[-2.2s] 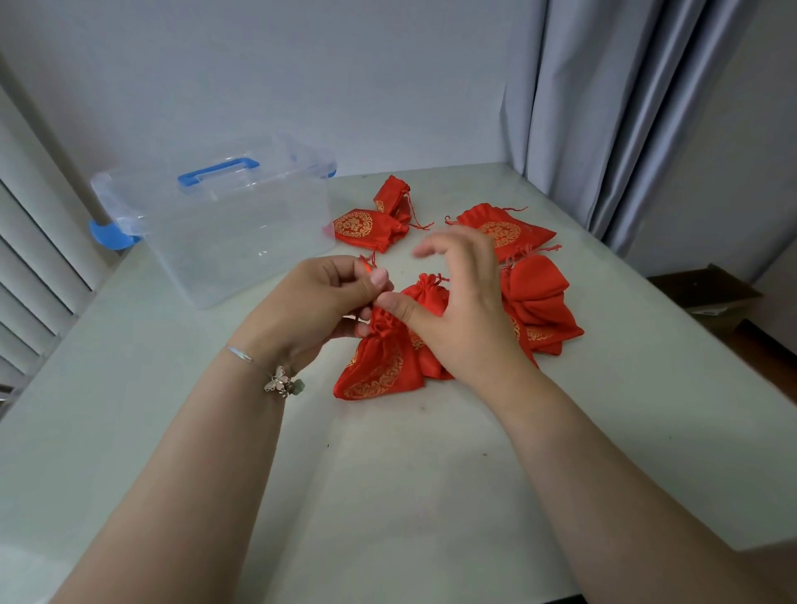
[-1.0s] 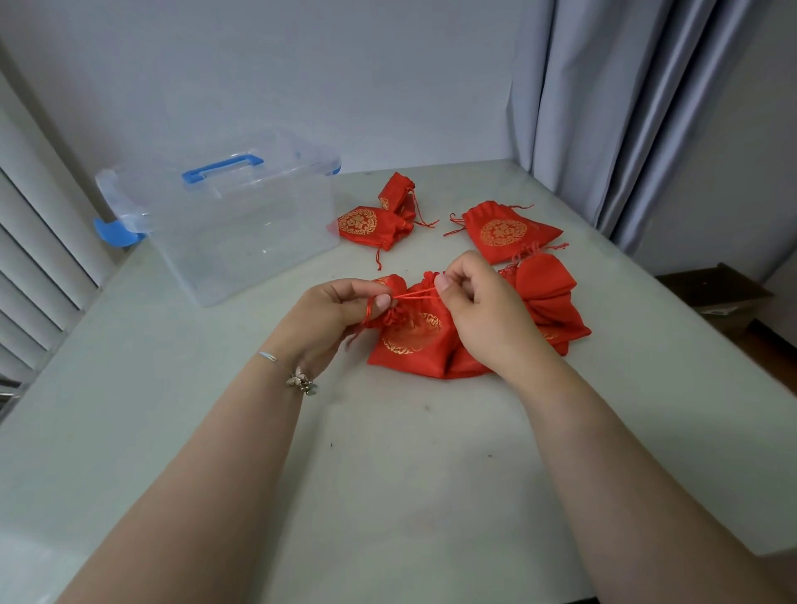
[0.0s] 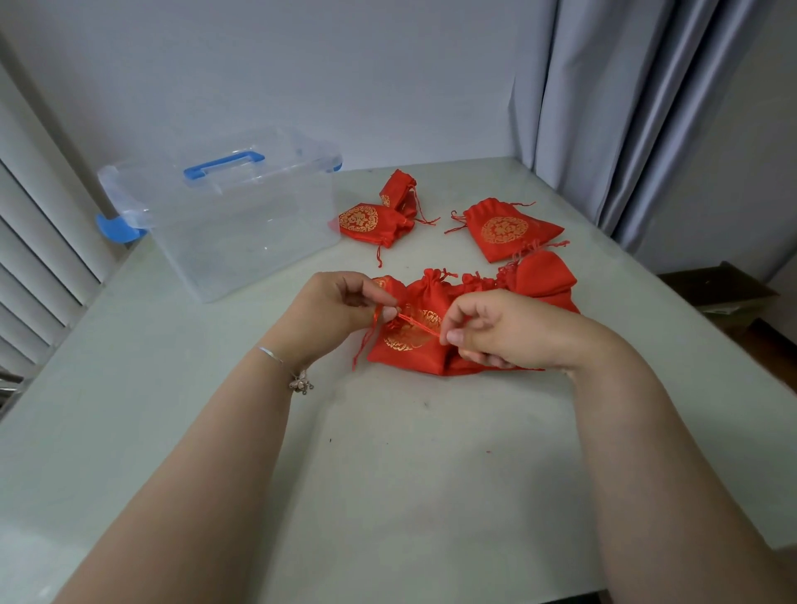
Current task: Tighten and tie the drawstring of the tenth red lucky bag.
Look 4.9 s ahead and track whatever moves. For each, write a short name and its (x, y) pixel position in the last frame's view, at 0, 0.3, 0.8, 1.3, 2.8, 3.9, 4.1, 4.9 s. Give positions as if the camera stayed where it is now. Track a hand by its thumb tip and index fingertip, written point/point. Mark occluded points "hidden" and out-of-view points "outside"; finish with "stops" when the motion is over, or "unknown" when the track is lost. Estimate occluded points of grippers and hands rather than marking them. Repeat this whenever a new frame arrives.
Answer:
red drawstring lucky bag: (401, 309) (411, 311) (404, 295) (422, 316) (400, 305) (398, 327) (397, 333) (393, 325)
left hand: (390, 314)/(391, 306) (392, 324)/(402, 315) (387, 283)/(401, 273) (396, 273)/(409, 276) (392, 273)/(399, 284) (395, 306)/(386, 304) (391, 314)/(398, 317) (400, 301)/(402, 301)
right hand: (443, 340)/(445, 347) (415, 315)/(397, 306) (416, 280)/(408, 282) (435, 283)/(430, 285) (418, 295)/(417, 298) (404, 296)/(399, 296) (393, 298)/(393, 301) (405, 300)/(405, 307)

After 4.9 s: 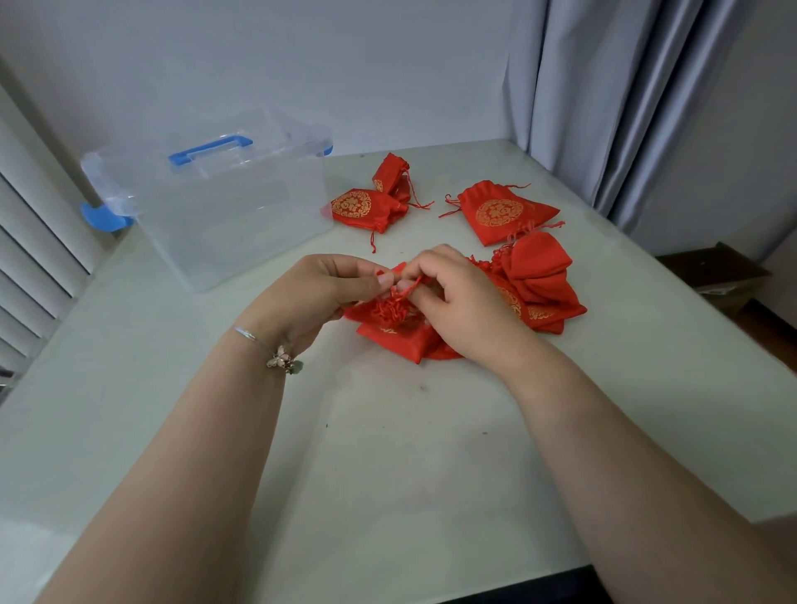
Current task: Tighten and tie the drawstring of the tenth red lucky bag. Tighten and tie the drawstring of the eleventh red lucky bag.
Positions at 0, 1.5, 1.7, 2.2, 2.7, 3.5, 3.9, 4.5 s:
red drawstring lucky bag: (387, 309) (409, 305) (410, 306) (402, 303) (397, 309) (434, 316) stops
left hand: (394, 284)/(396, 285) (396, 277)/(405, 274) (403, 277)/(407, 277) (389, 256)/(396, 261) (370, 263)/(384, 267) (325, 245)/(340, 259) (298, 235)/(317, 244) (312, 239)/(322, 229)
right hand: (399, 284)/(399, 291) (413, 286)/(401, 274) (416, 283)/(410, 278) (426, 268)/(424, 275) (413, 285)/(411, 283) (429, 243)/(461, 211) (348, 214)/(382, 222) (365, 229)/(371, 244)

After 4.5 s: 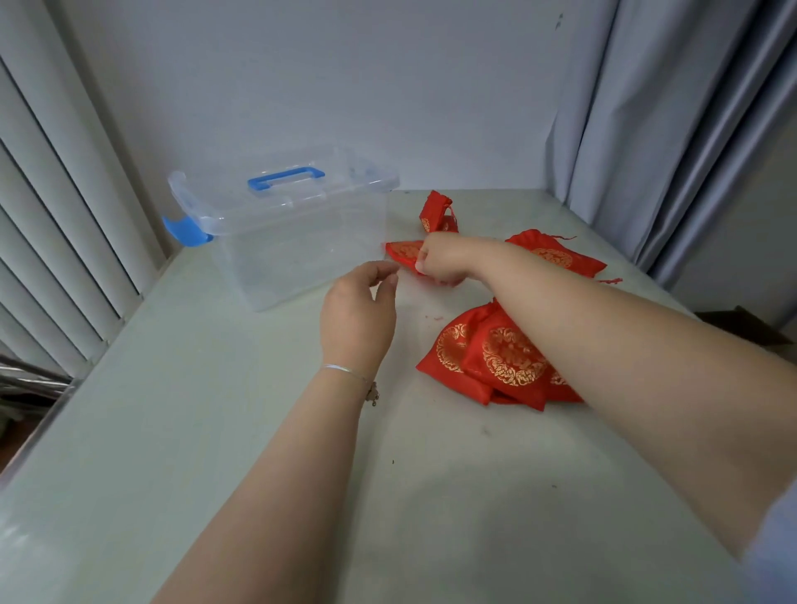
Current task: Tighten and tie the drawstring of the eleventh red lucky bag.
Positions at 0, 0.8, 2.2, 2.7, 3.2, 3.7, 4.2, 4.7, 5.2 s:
red drawstring lucky bag: (407, 254) (396, 316) (434, 355) (442, 366) (443, 354) (446, 345) (453, 327) (456, 312) (460, 332)
left hand: (389, 275)/(397, 265) (375, 237)/(391, 245) (467, 287)/(460, 312) (474, 308)/(471, 325) (468, 298)/(472, 315) (473, 305)/(476, 310) (465, 318)/(458, 309) (456, 321)/(463, 317) (462, 308)/(475, 304)
right hand: (427, 267)/(430, 281) (434, 305)/(461, 324) (492, 279)/(483, 296) (471, 287)/(476, 270) (524, 263)/(544, 226) (544, 263)/(551, 241) (492, 294)/(484, 280) (471, 322)/(470, 325) (477, 320)/(471, 305)

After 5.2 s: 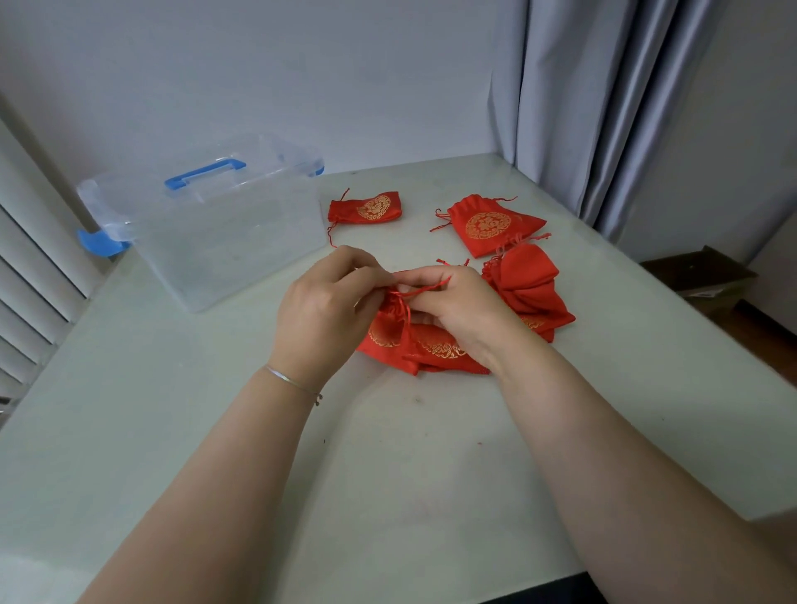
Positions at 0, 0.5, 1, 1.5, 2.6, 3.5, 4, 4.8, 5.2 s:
red drawstring lucky bag: (394, 306) (394, 300) (394, 307) (375, 322) (374, 293) (396, 309) (402, 314) (390, 311) (384, 314)
left hand: (375, 282)/(388, 277) (359, 280)/(387, 273) (386, 268)/(388, 273) (370, 289)/(367, 304) (375, 302)/(377, 302) (372, 302)/(383, 292) (393, 286)/(398, 282) (375, 271)/(382, 275) (349, 266)/(365, 265)
right hand: (394, 292)/(383, 278) (408, 279)/(400, 280) (410, 284)/(406, 283) (385, 287)/(381, 287) (384, 295)/(385, 296) (384, 293)/(387, 296) (400, 278)/(389, 280) (403, 276)/(403, 281) (403, 283)/(404, 285)

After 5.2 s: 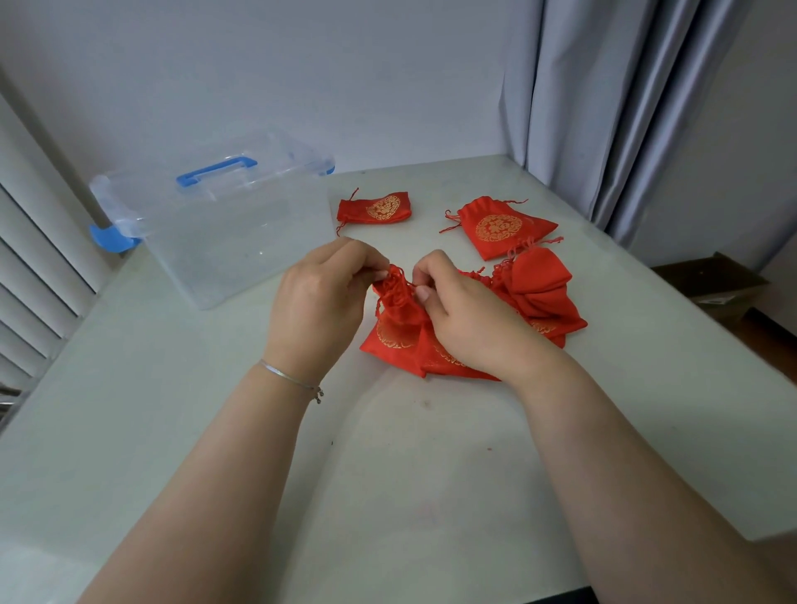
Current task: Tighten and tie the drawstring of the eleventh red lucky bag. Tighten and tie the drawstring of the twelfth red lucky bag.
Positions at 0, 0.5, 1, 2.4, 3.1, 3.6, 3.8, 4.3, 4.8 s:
red drawstring lucky bag: (400, 318) (391, 304) (428, 375) stops
red drawstring lucky bag: (501, 227) (501, 227) (501, 227) (302, 254) (357, 305) (368, 317) (372, 324) (379, 345) (396, 367)
left hand: (361, 267)/(377, 266) (370, 230)/(379, 233) (354, 263)/(364, 267) (288, 231)/(325, 245) (323, 231)/(340, 248) (294, 246)/(315, 256) (297, 241)/(320, 254) (361, 236)/(378, 261) (404, 290)/(406, 314)
right hand: (416, 285)/(416, 287) (390, 277)/(396, 248) (440, 248)/(470, 225) (343, 267)/(343, 266) (406, 220)/(391, 249) (470, 215)/(436, 239) (459, 216)/(432, 235) (413, 214)/(390, 229) (388, 234)/(383, 248)

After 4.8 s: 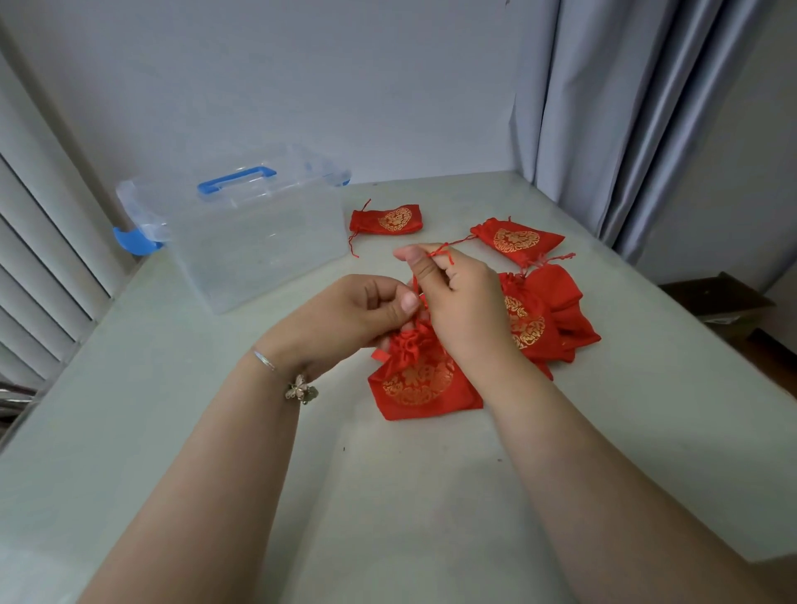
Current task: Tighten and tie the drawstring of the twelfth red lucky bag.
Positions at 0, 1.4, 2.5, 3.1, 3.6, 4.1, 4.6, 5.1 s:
red drawstring lucky bag: (415, 375) (389, 274) (408, 317) (411, 309) (400, 304) (380, 311) (377, 339) (375, 351)
left hand: (422, 300)/(423, 323) (389, 296)/(381, 293) (398, 292)/(402, 291) (392, 288)/(408, 280) (400, 279)/(411, 278) (384, 255)/(395, 247) (387, 295)/(391, 312) (390, 343)/(388, 338)
right hand: (407, 246)/(400, 259) (425, 289)/(427, 305) (411, 304)/(405, 301) (422, 297)/(421, 297) (427, 283)/(428, 279) (412, 282)/(413, 287) (396, 305)/(398, 305) (395, 320)/(384, 323)

